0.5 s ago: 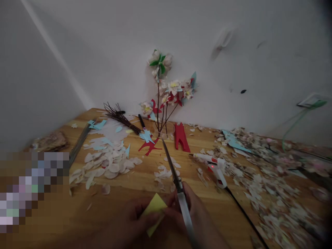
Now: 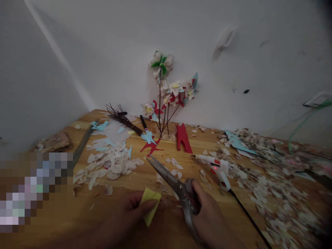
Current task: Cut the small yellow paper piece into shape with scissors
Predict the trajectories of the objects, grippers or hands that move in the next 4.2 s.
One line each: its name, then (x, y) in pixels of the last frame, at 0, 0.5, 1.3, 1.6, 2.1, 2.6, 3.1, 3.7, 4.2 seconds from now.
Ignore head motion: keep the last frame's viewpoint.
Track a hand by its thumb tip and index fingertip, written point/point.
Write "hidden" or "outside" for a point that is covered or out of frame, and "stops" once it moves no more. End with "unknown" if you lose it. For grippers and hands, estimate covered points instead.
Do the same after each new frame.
small yellow paper piece: (151, 205) (141, 193) (143, 193) (142, 194) (142, 194) (141, 194) (141, 194) (140, 193) (140, 191)
large silver scissors: (182, 190) (175, 196) stops
left hand: (157, 201)/(160, 213) (148, 191)/(151, 196) (149, 191)/(151, 200) (147, 190)/(150, 199) (148, 191)/(151, 196) (147, 191)/(154, 191) (147, 191)/(153, 191) (145, 191)/(152, 189) (147, 192)/(152, 197)
right hand: (181, 202)/(185, 198) (197, 214)/(183, 185) (189, 214)/(178, 197) (188, 214)/(181, 205) (187, 216)/(181, 206) (189, 216)/(181, 205) (186, 215)/(181, 207) (191, 219)/(184, 206) (188, 215)/(179, 199)

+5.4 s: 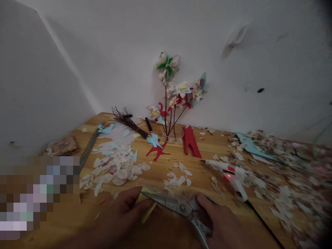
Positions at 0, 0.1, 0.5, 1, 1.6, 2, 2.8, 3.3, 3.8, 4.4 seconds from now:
left hand: (156, 204)/(162, 201) (156, 204)/(162, 202) (151, 200)/(157, 205) (153, 199)/(159, 207) (152, 198)/(157, 209) (151, 198)/(156, 209) (152, 199)/(161, 202) (152, 199)/(155, 212) (153, 198)/(161, 204) (150, 201)/(159, 202)
right hand: (201, 235)/(194, 221) (200, 234)/(196, 222) (199, 222)/(193, 214) (198, 229)/(192, 217) (197, 228)/(195, 220) (197, 224)/(194, 215) (193, 232)/(190, 218) (197, 229)/(194, 219) (199, 232)/(197, 220) (192, 230)/(190, 217)

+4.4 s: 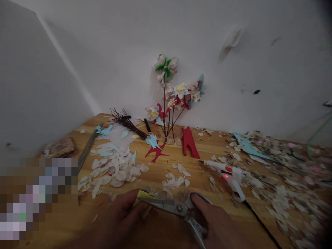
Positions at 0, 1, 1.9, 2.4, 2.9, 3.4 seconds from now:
right hand: (191, 232)/(188, 218) (196, 234)/(192, 218) (194, 228)/(189, 218) (195, 228)/(192, 218) (195, 222)/(193, 215) (191, 226)/(190, 215)

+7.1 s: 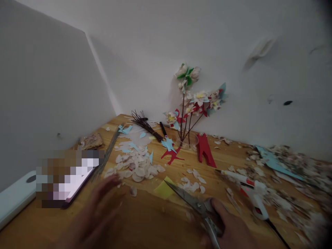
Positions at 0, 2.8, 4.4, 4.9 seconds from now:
small yellow paper piece: (164, 189) (161, 198) (164, 189) (164, 189)
large silver scissors: (199, 206) (194, 213) (199, 204) (198, 206)
right hand: (206, 233)/(204, 207) (208, 242)/(197, 213) (209, 230)/(204, 207) (207, 234)/(205, 208)

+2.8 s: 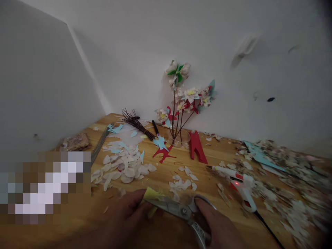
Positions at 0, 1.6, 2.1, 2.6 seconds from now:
small yellow paper piece: (151, 199) (154, 190) stops
large silver scissors: (185, 212) (190, 202) (189, 204) (186, 202)
right hand: (198, 241)/(188, 212) (200, 228)/(195, 205) (198, 233)/(196, 206) (194, 228)/(194, 208)

